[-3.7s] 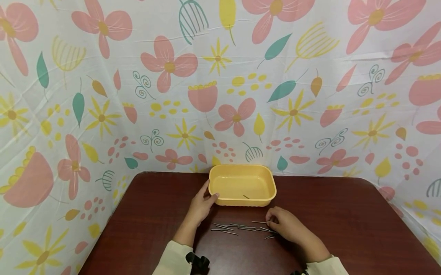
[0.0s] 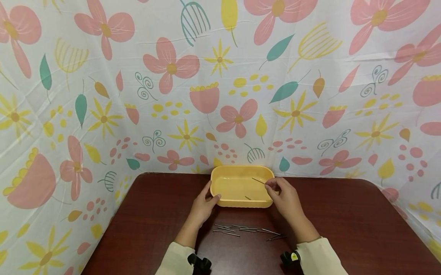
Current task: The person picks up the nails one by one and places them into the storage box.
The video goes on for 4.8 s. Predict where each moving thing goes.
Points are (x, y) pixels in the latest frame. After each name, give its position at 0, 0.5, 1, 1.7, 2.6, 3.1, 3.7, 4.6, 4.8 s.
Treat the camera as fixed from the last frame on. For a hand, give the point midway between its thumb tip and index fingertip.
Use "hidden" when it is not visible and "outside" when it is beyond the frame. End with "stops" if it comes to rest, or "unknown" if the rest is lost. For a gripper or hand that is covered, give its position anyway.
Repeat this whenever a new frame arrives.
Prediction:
metal nail: (259, 181) (259, 180) (252, 193) stops
right hand: (273, 186) (272, 184) (271, 180) (271, 184) (271, 195) (267, 203) (263, 213) (262, 223) (262, 224)

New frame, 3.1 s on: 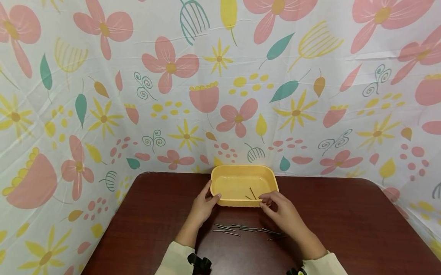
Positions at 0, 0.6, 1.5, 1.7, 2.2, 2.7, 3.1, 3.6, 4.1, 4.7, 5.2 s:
right hand: (267, 203) (263, 213) (262, 222) (262, 224) (261, 228) (261, 229) (261, 230) (261, 230) (262, 229) (262, 226) (262, 223)

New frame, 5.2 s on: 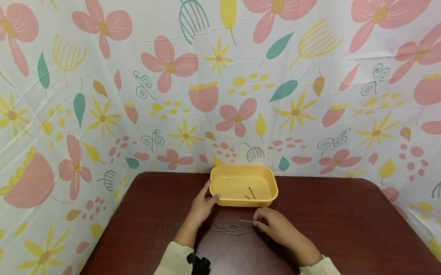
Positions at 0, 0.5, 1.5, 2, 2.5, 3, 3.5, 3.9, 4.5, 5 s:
metal nail: (247, 222) (247, 218) (250, 203) (254, 195) (257, 190) (258, 185) (260, 181) (262, 183) (252, 179) (252, 179)
right hand: (261, 223) (261, 219) (266, 206) (269, 200) (271, 193) (271, 189) (271, 185) (271, 184) (270, 180) (268, 184)

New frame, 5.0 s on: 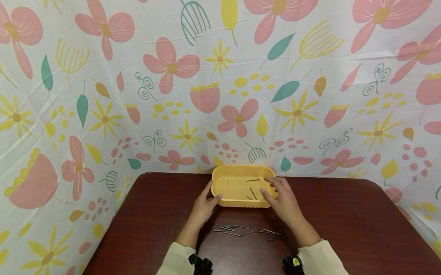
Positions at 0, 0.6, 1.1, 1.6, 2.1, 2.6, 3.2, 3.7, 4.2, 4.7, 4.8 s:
right hand: (270, 185) (268, 194) (266, 203) (262, 211) (260, 223) (260, 228) stops

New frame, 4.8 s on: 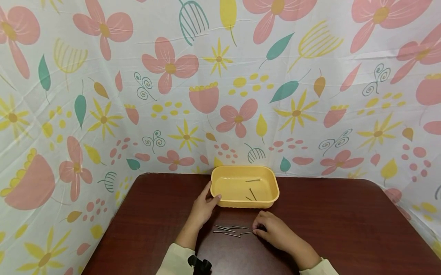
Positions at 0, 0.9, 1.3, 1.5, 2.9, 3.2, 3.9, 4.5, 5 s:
metal nail: (247, 233) (248, 233) (248, 231) (248, 229) (250, 208) (250, 200) (250, 191) (248, 185) (246, 185)
right hand: (260, 232) (262, 231) (263, 229) (263, 229) (265, 208) (265, 204) (265, 195) (262, 190) (260, 189)

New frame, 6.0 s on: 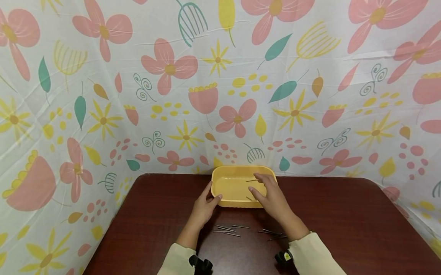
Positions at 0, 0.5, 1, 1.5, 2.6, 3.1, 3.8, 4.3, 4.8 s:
right hand: (259, 182) (260, 184) (262, 191) (266, 199) (274, 221) (278, 227) (280, 234) stops

